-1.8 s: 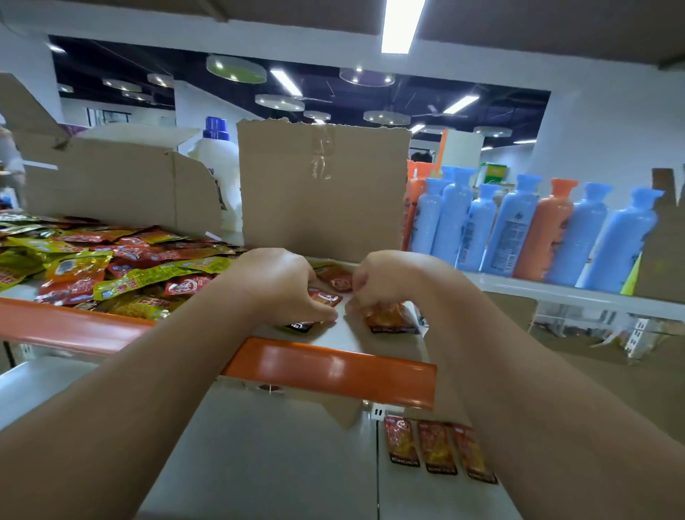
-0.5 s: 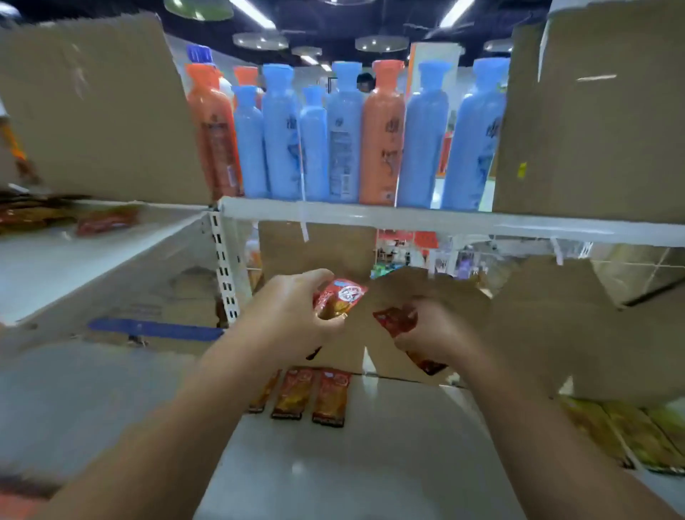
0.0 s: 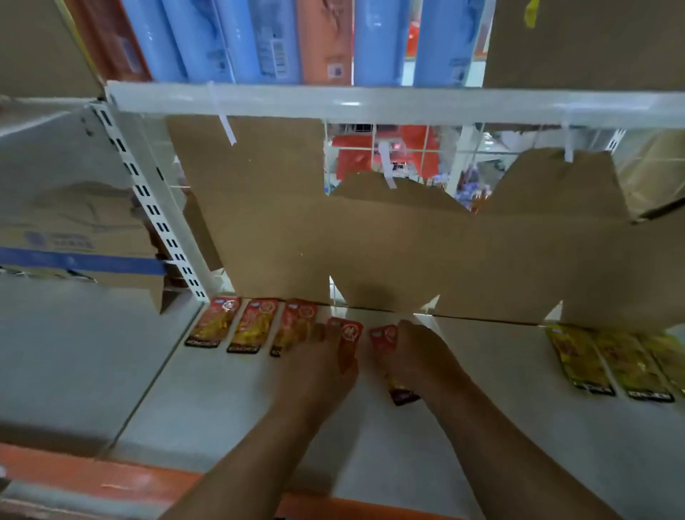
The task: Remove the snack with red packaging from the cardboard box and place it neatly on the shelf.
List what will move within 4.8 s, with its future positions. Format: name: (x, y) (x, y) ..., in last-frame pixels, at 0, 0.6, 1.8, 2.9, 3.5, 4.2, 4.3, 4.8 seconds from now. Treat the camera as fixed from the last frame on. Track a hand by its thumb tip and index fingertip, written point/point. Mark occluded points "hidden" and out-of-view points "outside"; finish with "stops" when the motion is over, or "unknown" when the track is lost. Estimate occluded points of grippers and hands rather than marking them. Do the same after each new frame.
red snack packet: (342, 343) (338, 334) (336, 327) (335, 334) stops
red snack packet: (392, 362) (380, 342) (378, 337) stops
left hand: (350, 350)/(343, 336) (349, 377)/(346, 346) (351, 369)/(344, 339) (281, 207)/(277, 179) outside outside outside outside
right hand: (366, 348)/(386, 346) (378, 363)/(384, 345) (374, 357)/(382, 344) (296, 205)/(302, 168) outside outside outside outside

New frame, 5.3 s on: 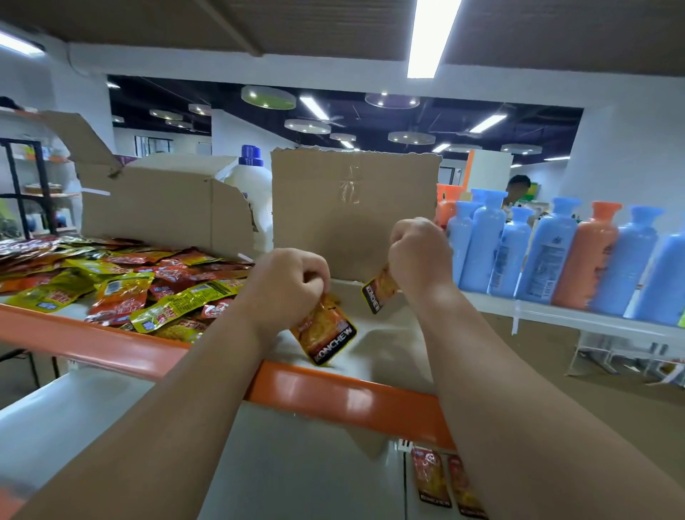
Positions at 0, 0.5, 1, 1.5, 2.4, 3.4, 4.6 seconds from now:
red snack packet: (321, 328) (329, 345) (350, 315) (442, 322) outside (646, 519) outside
red snack packet: (382, 288) (380, 324) (393, 322) (473, 337) outside outside outside
left hand: (314, 284)/(327, 294) (348, 315)/(340, 320) (351, 327)/(345, 324) (452, 332)/(452, 308) outside outside outside
right hand: (406, 253)/(392, 256) (354, 316)/(363, 311) (360, 321)/(371, 313) (452, 338)/(462, 329) outside outside outside

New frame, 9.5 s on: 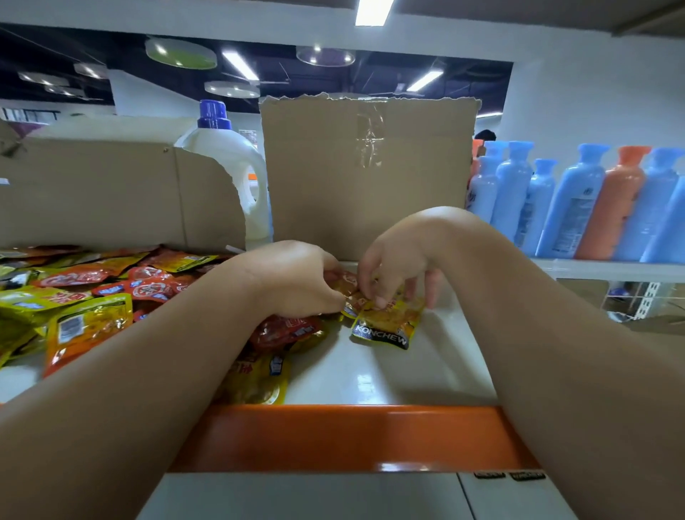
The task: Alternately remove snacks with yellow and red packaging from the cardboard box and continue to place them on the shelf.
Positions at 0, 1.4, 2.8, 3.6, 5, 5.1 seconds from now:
yellow snack packet: (386, 316) outside outside outside outside outside
red snack packet: (342, 286) (623, 303) outside outside (619, 486) (584, 484)
left hand: (342, 296)/(343, 280) (684, 336)/(656, 301) outside outside (670, 508)/(626, 475) (632, 502)/(589, 475)
right hand: (383, 309)/(372, 302) outside outside outside (666, 468)/(664, 465) (644, 476)/(641, 468)

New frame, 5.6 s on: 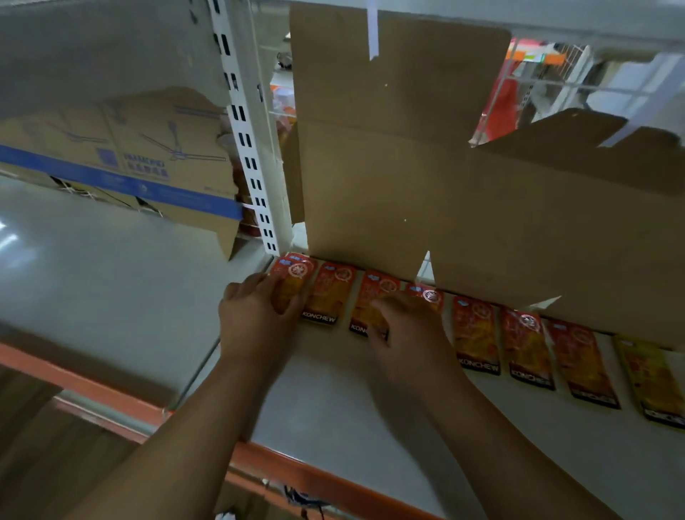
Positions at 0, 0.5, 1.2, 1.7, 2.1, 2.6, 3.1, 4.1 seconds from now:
red snack packet: (290, 281) (293, 280) (290, 278) (289, 279) (289, 278) (286, 281) (287, 281) (275, 291)
right hand: (371, 329)/(373, 313) (365, 324)/(367, 309) (363, 337)/(360, 321) (348, 357)/(347, 338) (348, 362)/(345, 355) (355, 357)/(357, 325) (355, 357)/(359, 326) unknown

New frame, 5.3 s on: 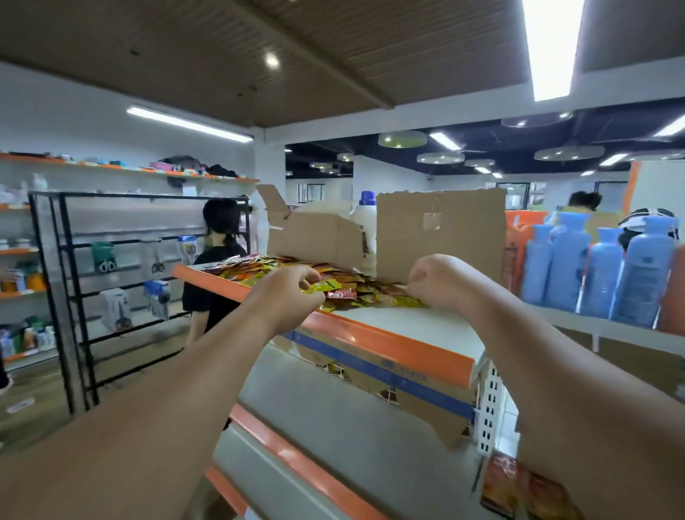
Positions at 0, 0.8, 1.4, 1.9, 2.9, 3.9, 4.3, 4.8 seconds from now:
yellow snack packet: (323, 286) (323, 287) (345, 281) (381, 311) (377, 310) (381, 302) (489, 292) outside
yellow snack packet: (407, 301) (400, 299) (420, 295) (432, 317) (426, 316) (455, 310) (583, 330) outside
left hand: (322, 293)/(323, 278) (307, 294)/(320, 282) (347, 258)/(351, 268) (392, 292)/(390, 291) (391, 306)/(400, 295) (388, 300)/(395, 293) (490, 310)/(510, 270) outside
right hand: (413, 286)/(416, 291) (381, 306)/(391, 303) (411, 277)/(403, 285) (423, 302)/(435, 307) (433, 314)/(439, 311) (439, 301)/(449, 301) (571, 329)/(577, 314) outside

